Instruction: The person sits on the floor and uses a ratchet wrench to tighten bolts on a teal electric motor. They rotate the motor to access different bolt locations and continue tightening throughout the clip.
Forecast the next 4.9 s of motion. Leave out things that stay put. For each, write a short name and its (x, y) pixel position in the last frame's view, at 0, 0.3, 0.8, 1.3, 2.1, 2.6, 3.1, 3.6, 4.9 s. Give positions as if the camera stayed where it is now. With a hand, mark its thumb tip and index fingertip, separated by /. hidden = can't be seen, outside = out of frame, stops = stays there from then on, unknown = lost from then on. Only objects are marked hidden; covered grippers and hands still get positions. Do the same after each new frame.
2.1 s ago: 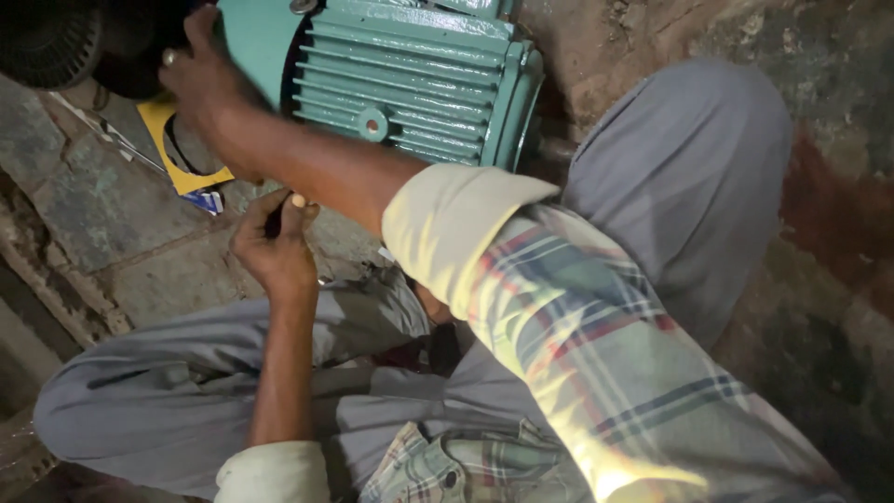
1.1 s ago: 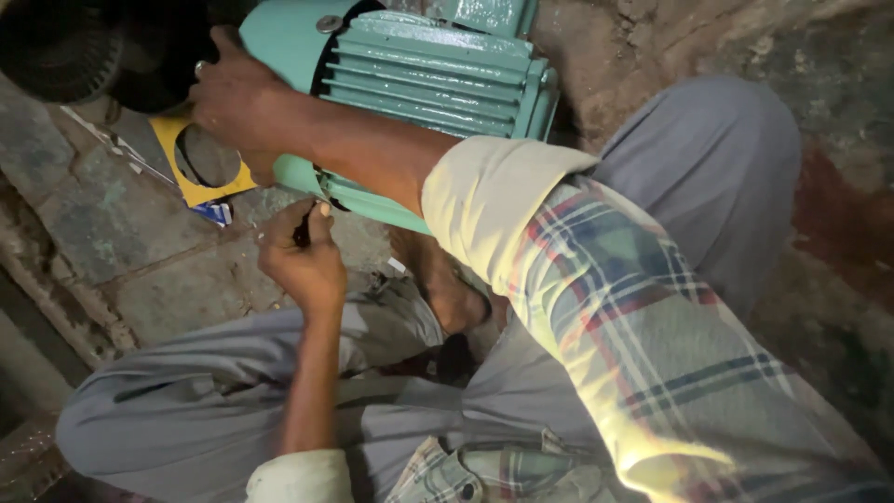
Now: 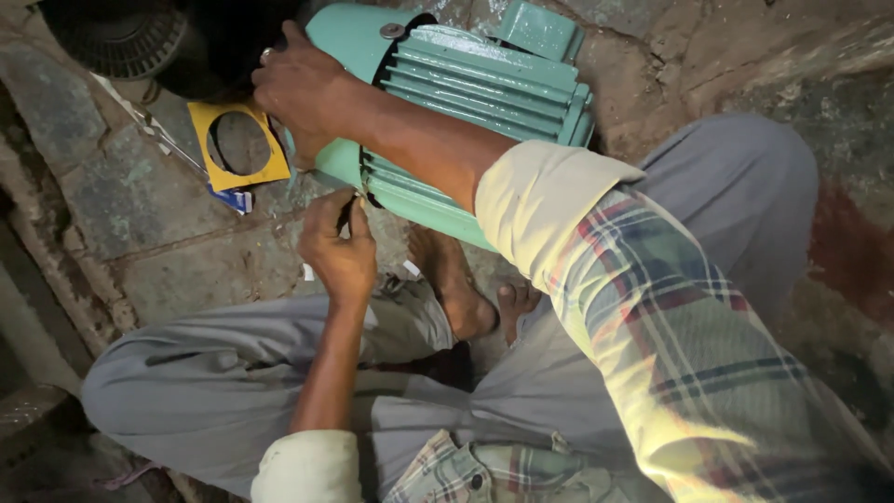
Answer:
teal electric motor: (433, 112) (433, 112) (438, 109) (454, 100) (468, 90) (457, 109) (424, 108) (400, 119) (442, 81)
small metal bolt: (358, 196) (359, 196) (362, 193) (377, 181) (392, 164) (386, 176) (348, 172) (325, 186) (375, 150)
left hand: (357, 205)/(350, 193) (359, 200)/(348, 194) (361, 201)/(353, 189) (376, 190)/(367, 180) (390, 172)/(381, 163) (379, 180)/(369, 175) (341, 174)/(335, 168) (320, 189)/(281, 126) (376, 154)/(364, 149)
right hand: (316, 166)/(291, 115) (316, 167)/(284, 113) (318, 163)/(286, 109) (333, 154)/(309, 103) (347, 135)/(324, 92) (313, 105)/(311, 66) (353, 184)/(338, 180) (348, 191)/(321, 183) (360, 113)/(346, 70)

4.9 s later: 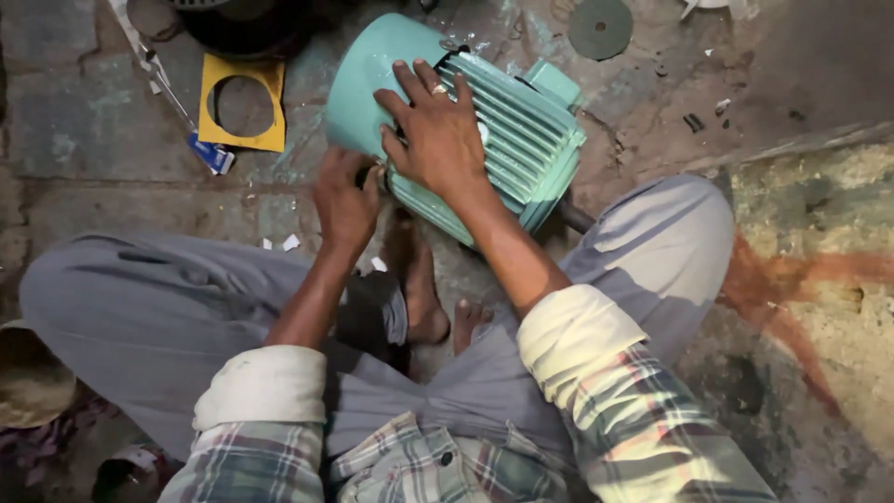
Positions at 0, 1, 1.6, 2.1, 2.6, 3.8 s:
teal electric motor: (454, 129) (460, 127) (457, 127) (457, 127) (455, 121) (432, 144)
small metal bolt: (380, 166) hidden hidden (384, 162) (382, 158) (351, 177)
left hand: (380, 170)/(371, 162) (385, 171)/(383, 162) (379, 166)/(380, 158) (381, 163)/(374, 156) (378, 161)/(375, 152) (344, 182)/(307, 107)
right hand: (384, 129)/(383, 92) (396, 125)/(393, 92) (408, 174)/(387, 93) (399, 170)/(388, 93) (396, 167)/(388, 87) (316, 243)/(360, 210)

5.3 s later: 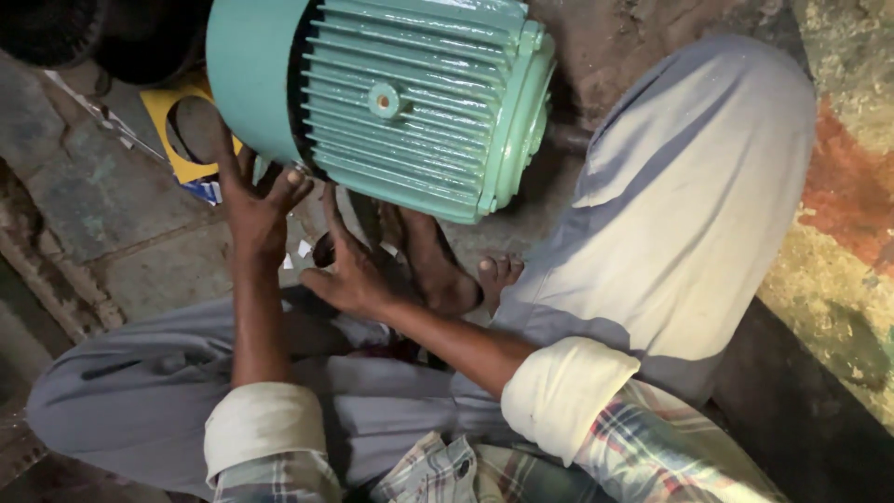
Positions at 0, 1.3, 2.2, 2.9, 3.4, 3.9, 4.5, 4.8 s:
teal electric motor: (374, 95) (385, 89) (396, 66) (390, 57) (396, 46) (468, 37) outside outside
small metal bolt: (300, 172) (306, 167) (328, 142) (338, 124) hidden hidden hidden hidden
left hand: (300, 176)/(222, 117) (313, 173)/(228, 108) (337, 142)/(329, 137) (354, 112)/(350, 114) (358, 84)/(334, 62) (290, 388)/(297, 383) (408, 275)/(393, 274) (403, 305)/(380, 283)
right hand: (308, 272)/(345, 175) (304, 245)/(337, 180) (323, 92)/(305, 46) (338, 67)/(313, 23) (365, 98)/(337, 74) (376, 28)/(354, 12) outside (440, 4)/outside

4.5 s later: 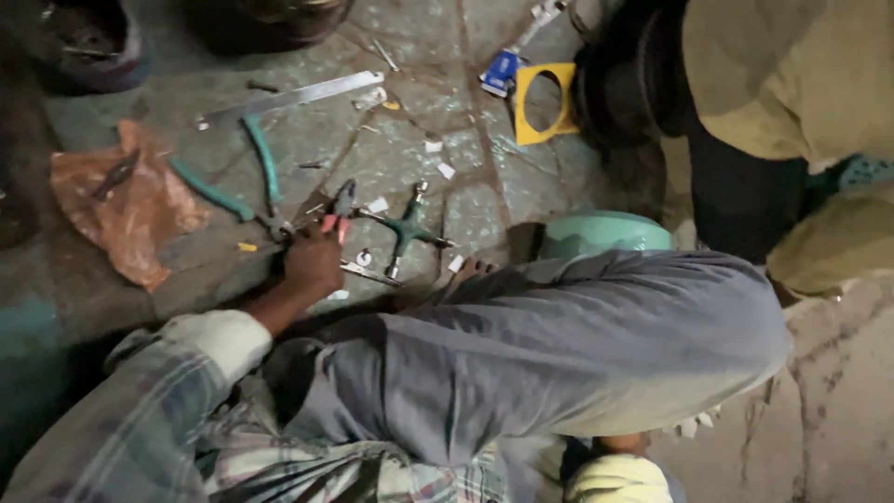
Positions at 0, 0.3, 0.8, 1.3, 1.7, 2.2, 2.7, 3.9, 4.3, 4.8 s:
teal electric motor: (608, 238) (602, 228) (606, 313) (601, 310) (600, 308) (609, 313) (609, 317) (607, 303) (599, 304) (588, 301)
small metal bolt: hidden hidden (564, 281) (564, 281) (564, 281) (564, 281) (564, 281) (589, 273) (589, 256) (599, 227)
green cross socket wrench: (408, 228) (408, 228) (407, 174) (406, 95) outside (515, 254) (534, 250) (462, 185) stops
left hand: (341, 242)/(336, 220) (323, 246)/(337, 212) (327, 248)/(335, 227) (392, 97)/(405, 64) (503, 2)/(493, 3) (489, 257)/(483, 248) (513, 245)/(504, 246) (582, 266)/(588, 258) (585, 263)/(587, 253) (605, 233)/(596, 227)
right hand: (602, 305)/(617, 290) (590, 315)/(606, 299) (569, 287)/(576, 273) (565, 284)/(572, 272) (568, 273)/(573, 258) (567, 274)/(576, 261) (562, 273)/(574, 266) (581, 281)/(592, 263) (583, 289)/(596, 273) (593, 302)/(603, 283)

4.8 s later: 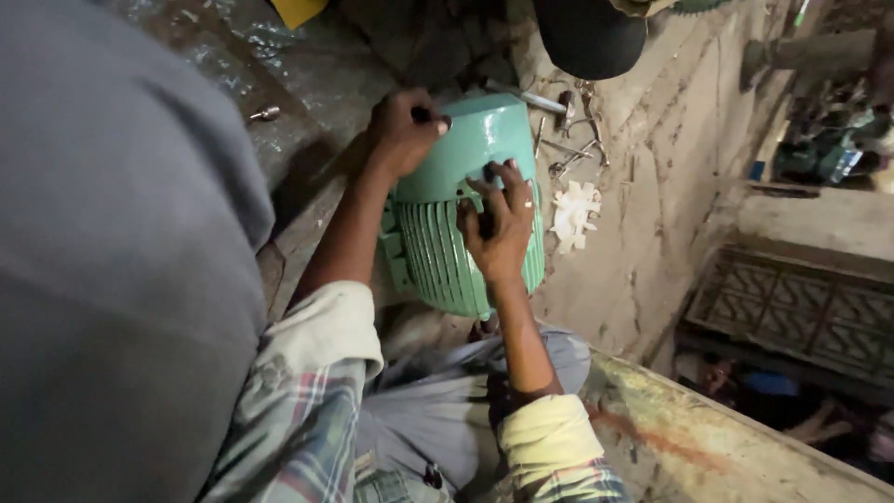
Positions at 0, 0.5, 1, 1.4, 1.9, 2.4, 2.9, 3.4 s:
teal electric motor: (464, 207) (471, 208) (484, 208) (486, 211) (486, 211) (486, 211) (482, 218) (485, 225)
small metal bolt: (444, 123) (451, 129) (453, 153) (451, 189) (443, 196) (410, 177) (408, 179) hidden
left hand: (455, 120)/(442, 111) (464, 126)/(452, 120) (458, 152)/(454, 138) (442, 187)/(441, 176) (424, 181)/(430, 172) (399, 165)/(415, 109) (393, 175)/(437, 84) (423, 172)/(442, 71)
right hand: (469, 204)/(472, 181) (480, 229)/(501, 202) (430, 210)/(432, 211) (427, 201)/(428, 195) (357, 189)/(367, 175) (361, 140)/(342, 111) (361, 149)/(356, 120) (349, 179)/(356, 162)

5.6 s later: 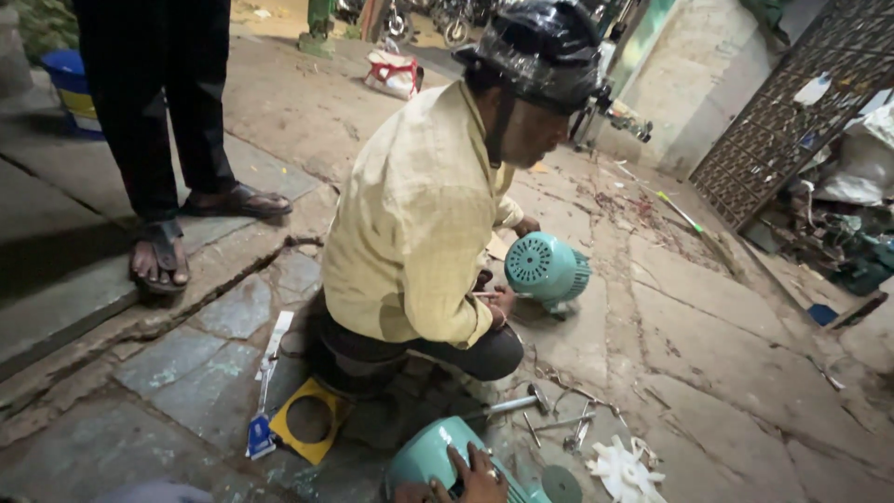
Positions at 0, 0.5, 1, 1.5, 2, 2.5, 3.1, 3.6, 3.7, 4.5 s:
teal electric motor: (454, 472) (443, 463) (433, 454) (463, 494) (471, 498) (469, 502) outside outside stops

